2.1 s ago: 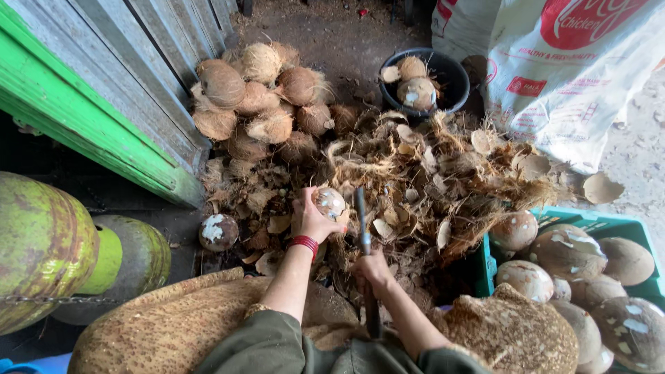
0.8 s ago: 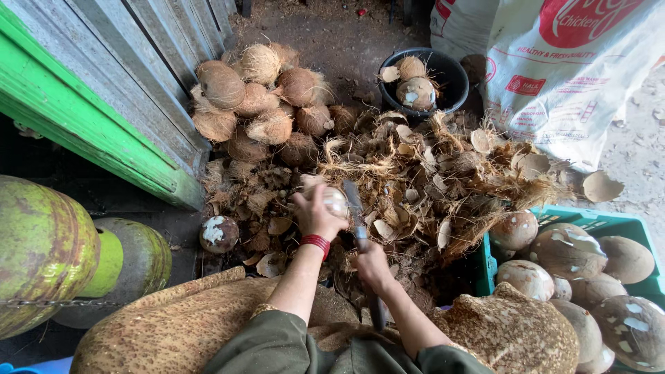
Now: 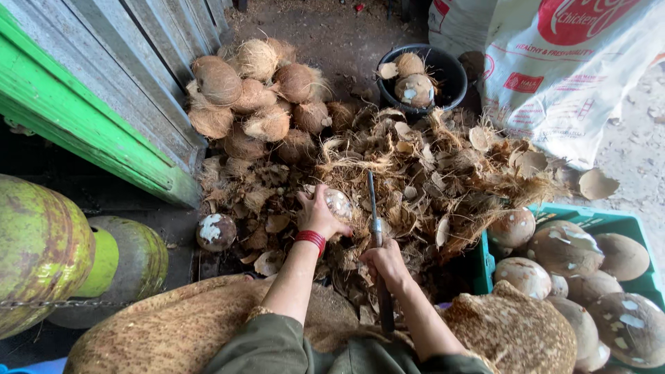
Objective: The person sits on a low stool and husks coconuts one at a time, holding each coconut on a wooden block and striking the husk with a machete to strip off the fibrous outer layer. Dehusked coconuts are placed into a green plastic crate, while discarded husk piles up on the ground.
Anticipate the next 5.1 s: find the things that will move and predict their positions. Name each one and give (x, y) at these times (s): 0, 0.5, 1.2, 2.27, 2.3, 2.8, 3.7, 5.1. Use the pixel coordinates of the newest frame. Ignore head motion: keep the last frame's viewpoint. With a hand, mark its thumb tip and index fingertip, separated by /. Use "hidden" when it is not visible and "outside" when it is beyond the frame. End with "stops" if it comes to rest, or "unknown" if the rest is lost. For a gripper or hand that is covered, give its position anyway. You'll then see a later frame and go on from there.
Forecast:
machete with dark handle: (378, 235) (369, 244) (370, 236) (359, 245) (359, 244) (356, 245) (367, 238) (363, 246)
left hand: (348, 231)/(324, 189) (344, 234)/(326, 186) (343, 232)/(334, 190) (334, 234)/(325, 192) (334, 235)/(326, 192) (335, 231)/(324, 192) (342, 231)/(328, 175) (337, 230)/(316, 190)
right hand: (365, 253)/(367, 251) (362, 264)/(365, 259) (361, 255)/(366, 253) (346, 263)/(353, 262) (348, 261)/(354, 260) (344, 262)/(351, 259) (355, 258)/(363, 254) (354, 265)/(355, 264)

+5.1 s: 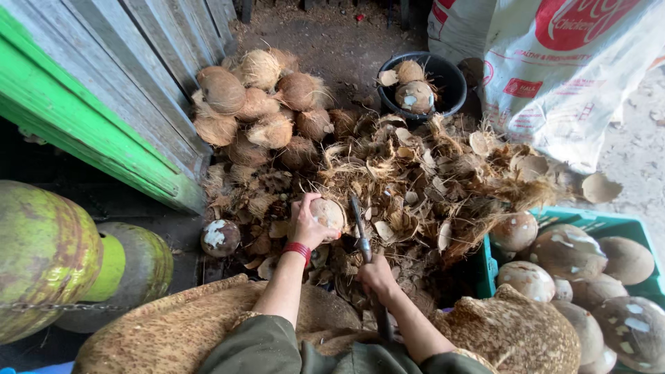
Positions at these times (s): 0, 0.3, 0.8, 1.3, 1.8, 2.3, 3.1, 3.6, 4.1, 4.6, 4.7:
partly shelled coconut: (326, 216) (336, 212) (336, 210) (321, 211) (334, 214) (334, 213) (340, 215) (344, 210) (344, 211) (339, 206) (343, 213)
machete with dark handle: (366, 251) (381, 216) (364, 236) (363, 249) (370, 237) (370, 218) (369, 238) (372, 246) (413, 210) (368, 239) (381, 227)
left hand: (339, 235)/(319, 196) (345, 233)/(331, 194) (345, 229)/(331, 189) (333, 232)/(316, 192) (349, 234)/(327, 187) (345, 237)/(325, 192) (355, 237)/(335, 194) (356, 233)/(340, 191) (354, 237)/(339, 192) stops
right hand: (357, 271)/(358, 270) (369, 246)/(377, 247) (355, 261)/(361, 259) (352, 271)/(358, 270) (359, 263)/(363, 259) (358, 250)/(369, 248) (356, 259)/(364, 257) (357, 270)/(365, 268) (381, 245)/(389, 243) (354, 261)/(361, 257) (366, 253)/(375, 247)

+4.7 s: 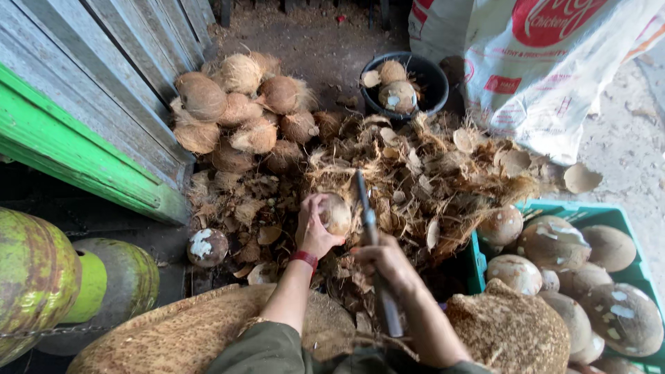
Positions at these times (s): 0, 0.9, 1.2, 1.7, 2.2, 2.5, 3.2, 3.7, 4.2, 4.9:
partly shelled coconut: (332, 215) (333, 208) (332, 209) (319, 210) (323, 212) (329, 208) (322, 210) (327, 208) (336, 208) (326, 208)
machete with dark handle: (371, 228) (375, 223) (365, 240) (376, 214) (360, 250) (363, 227) (364, 239) (367, 236) (365, 234) (369, 240)
left hand: (345, 237)/(324, 194) (338, 234)/(333, 189) (341, 234)/(335, 191) (332, 228)/(311, 188) (332, 234)/(326, 190) (343, 227)/(326, 187) (335, 232)/(318, 190) (341, 231)/(327, 189) (347, 218)/(339, 186) (338, 229)/(324, 187)
right hand: (357, 255)/(366, 248) (362, 252)/(372, 251) (357, 259)/(361, 257) (355, 243)/(362, 244) (349, 274)/(358, 272) (354, 255)/(362, 252) (363, 262)/(365, 257) (354, 255)/(359, 254) (352, 257)/(358, 257) (357, 264)/(362, 261)

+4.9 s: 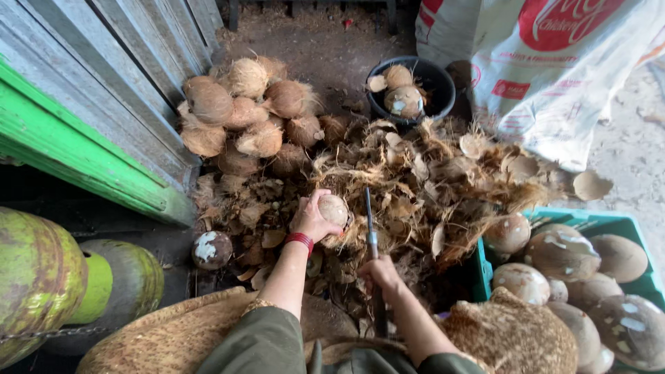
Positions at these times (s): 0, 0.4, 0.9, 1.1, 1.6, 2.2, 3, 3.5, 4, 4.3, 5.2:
partly shelled coconut: (330, 213) (337, 213) (336, 213) (335, 212) (325, 213) (328, 217) (316, 215) (332, 212) (319, 215) (339, 216) (315, 215)
machete with dark handle: (373, 246) (372, 235) (367, 221) (372, 241) (366, 240) (363, 250) (364, 242) (369, 239) (376, 243) stops
left hand: (342, 234)/(329, 192) (343, 235)/(336, 195) (343, 234)/(335, 194) (342, 233)/(334, 192) (338, 230)/(313, 196) (334, 237)/(325, 196) (334, 232)/(306, 195) (345, 233)/(321, 192) (337, 231)/(310, 193) (349, 236)/(336, 195) (331, 231)/(307, 193)
right hand: (360, 270)/(365, 267) (362, 257)/(367, 255) (358, 251)/(366, 251) (359, 259)/(364, 255) (354, 265)/(363, 262) (347, 269)/(355, 267) (352, 268)/(360, 268) (360, 267)/(366, 264) (363, 264)/(369, 264) (357, 254)/(365, 259) (362, 270)/(369, 269)

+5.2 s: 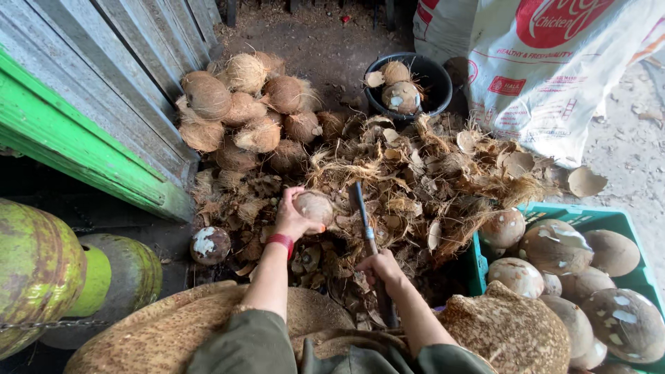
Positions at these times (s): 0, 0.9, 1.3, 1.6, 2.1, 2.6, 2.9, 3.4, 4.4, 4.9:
machete with dark handle: (371, 241) (361, 242) (355, 244) (360, 237) (363, 242) (356, 244) (363, 238) (352, 249) (362, 245) (351, 253)
left hand: (329, 226)/(305, 188) (330, 227)/(309, 191) (333, 230)/(309, 193) (333, 229)/(308, 193) (329, 230)/(303, 196) (332, 229)/(305, 194) (327, 222)/(292, 202) (331, 229)/(291, 204) (321, 226)/(299, 195) (335, 230)/(306, 191)
right hand: (359, 265)/(367, 263) (354, 268)/(360, 266) (351, 265)/(352, 260) (351, 260)/(358, 258) (353, 264)/(358, 266) (346, 269)/(349, 264) (352, 262)/(358, 258) (343, 273)/(346, 270) (352, 274)/(357, 269) (343, 271)/(349, 271)

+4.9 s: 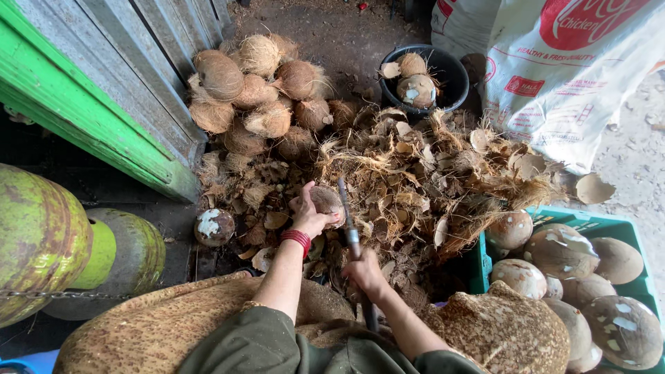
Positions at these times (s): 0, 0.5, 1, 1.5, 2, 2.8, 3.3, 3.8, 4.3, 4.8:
machete with dark handle: (354, 244) (365, 218) (364, 226) (362, 234) (359, 241) (354, 232) (375, 221) (360, 237) (359, 231) (367, 213)
left hand: (339, 220)/(313, 179) (339, 224)/(315, 181) (333, 224)/(318, 183) (329, 223)/(311, 183) (333, 226)/(317, 184) (341, 220)/(330, 180) (327, 219)/(337, 179) (333, 223)/(328, 181) (335, 225)/(327, 178) (334, 221)/(316, 179)
right hand: (345, 262)/(351, 262) (350, 249)/(360, 249) (354, 254)/(362, 250) (347, 256)/(355, 256) (345, 261)/(348, 257) (342, 255)/(348, 256) (360, 250)/(368, 248) (347, 260)/(352, 257) (353, 251)/(356, 250) (353, 241)/(364, 242)

